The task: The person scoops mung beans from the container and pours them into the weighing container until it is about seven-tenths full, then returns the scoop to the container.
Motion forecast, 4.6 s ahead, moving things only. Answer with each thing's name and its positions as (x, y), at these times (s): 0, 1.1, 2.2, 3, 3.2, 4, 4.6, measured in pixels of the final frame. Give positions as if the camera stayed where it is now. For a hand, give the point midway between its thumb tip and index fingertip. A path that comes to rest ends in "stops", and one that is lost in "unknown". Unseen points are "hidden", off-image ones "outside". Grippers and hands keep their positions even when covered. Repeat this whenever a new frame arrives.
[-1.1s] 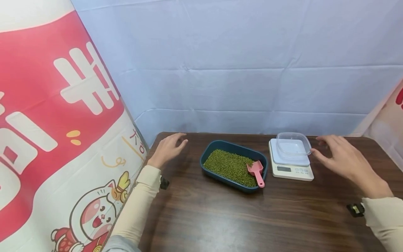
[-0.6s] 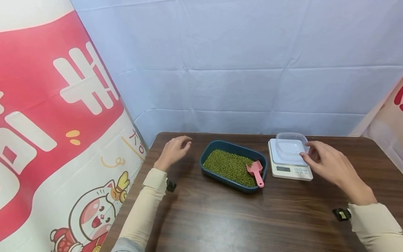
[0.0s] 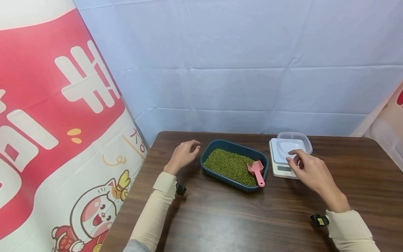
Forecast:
dark teal tray of mung beans: (234, 166) (235, 166) (237, 169) (243, 175) (244, 177) (249, 182) (249, 182)
pink plastic scoop: (257, 170) (257, 170) (260, 171) (266, 173) (268, 175) (273, 180) (273, 179)
left hand: (205, 146) (213, 150) (210, 160) (213, 170) (214, 172) (216, 177) (221, 165)
right hand: (293, 157) (271, 160) (272, 160) (276, 163) (277, 164) (282, 168) (279, 179)

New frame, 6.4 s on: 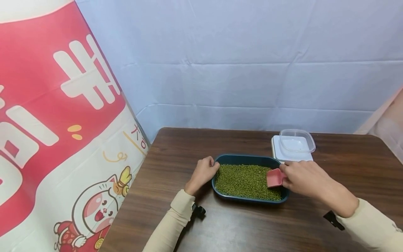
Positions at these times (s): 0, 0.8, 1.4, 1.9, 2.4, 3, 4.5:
pink plastic scoop: (277, 177) (275, 177) (271, 177) (266, 177) (260, 177) (252, 178) (236, 179)
right hand: (290, 179) (286, 180) (283, 177) (277, 177) (273, 177) (264, 178) (247, 180)

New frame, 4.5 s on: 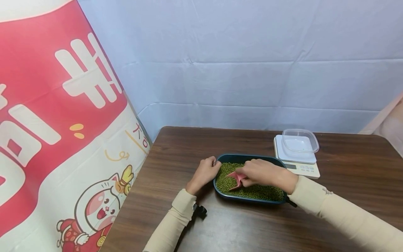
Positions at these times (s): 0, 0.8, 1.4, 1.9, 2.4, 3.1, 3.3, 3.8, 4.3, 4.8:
pink plastic scoop: (237, 179) (232, 181) (232, 181) (231, 181) (232, 179) (235, 177) (236, 177) (240, 175) (244, 174) (250, 172)
right hand: (249, 180) (245, 182) (245, 182) (246, 183) (248, 182) (252, 180) (253, 179) (256, 178) (261, 177) (269, 176)

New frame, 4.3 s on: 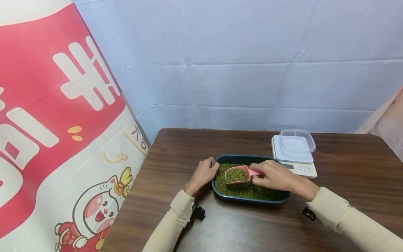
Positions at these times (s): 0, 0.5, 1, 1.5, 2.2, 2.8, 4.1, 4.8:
pink plastic scoop: (242, 174) (248, 172) (256, 167) (265, 163) (272, 158) (279, 153) (299, 143) (308, 142)
right hand: (259, 177) (266, 176) (273, 172) (281, 168) (288, 163) (297, 159) (317, 150) (325, 148)

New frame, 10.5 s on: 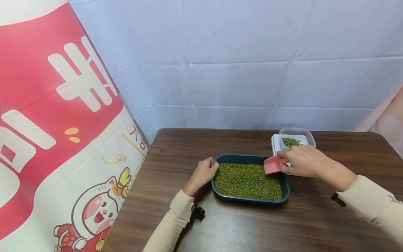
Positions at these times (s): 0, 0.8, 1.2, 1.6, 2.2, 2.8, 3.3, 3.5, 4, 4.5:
pink plastic scoop: (275, 165) (267, 167) (262, 169) (255, 170) (250, 173) (245, 175) (242, 177) (240, 178) (237, 180) (235, 182)
right hand: (287, 164) (277, 166) (275, 168) (268, 171) (262, 174) (257, 176) (254, 178) (253, 179) (248, 182) (246, 184)

